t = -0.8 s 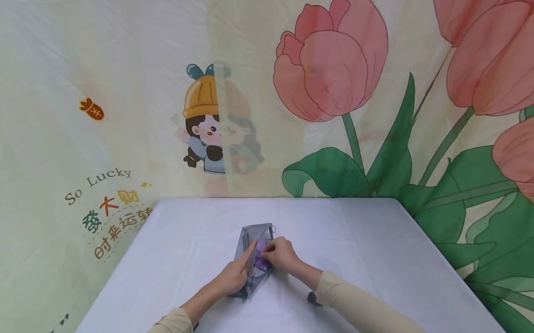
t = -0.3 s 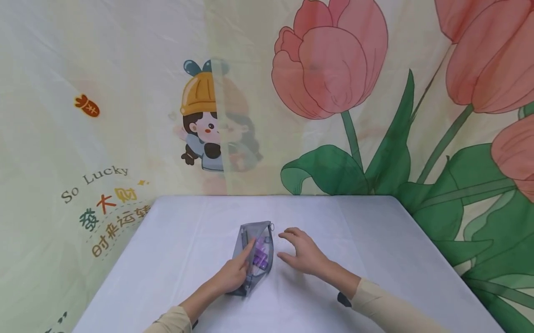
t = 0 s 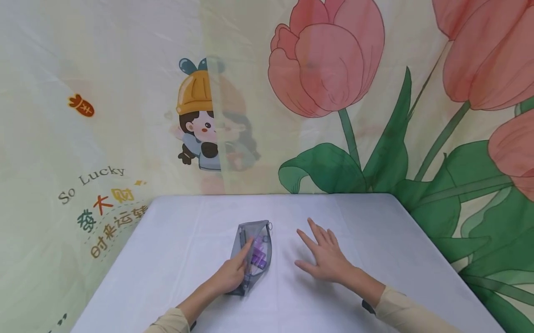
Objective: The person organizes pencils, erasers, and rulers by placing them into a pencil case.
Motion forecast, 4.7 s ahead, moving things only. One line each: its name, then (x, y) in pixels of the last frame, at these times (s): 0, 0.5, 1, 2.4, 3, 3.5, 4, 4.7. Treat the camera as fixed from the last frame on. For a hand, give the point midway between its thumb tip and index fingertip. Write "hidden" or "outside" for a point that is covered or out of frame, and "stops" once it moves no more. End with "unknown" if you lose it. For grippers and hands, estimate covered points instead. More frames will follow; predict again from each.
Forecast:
clear plastic protractor: hidden (323, 258) (323, 258) (312, 263) (310, 261) (296, 259) (264, 250) hidden
right hand: (295, 248) (318, 255) (328, 256) (316, 266) (311, 260) (290, 241) (266, 244) (255, 250)

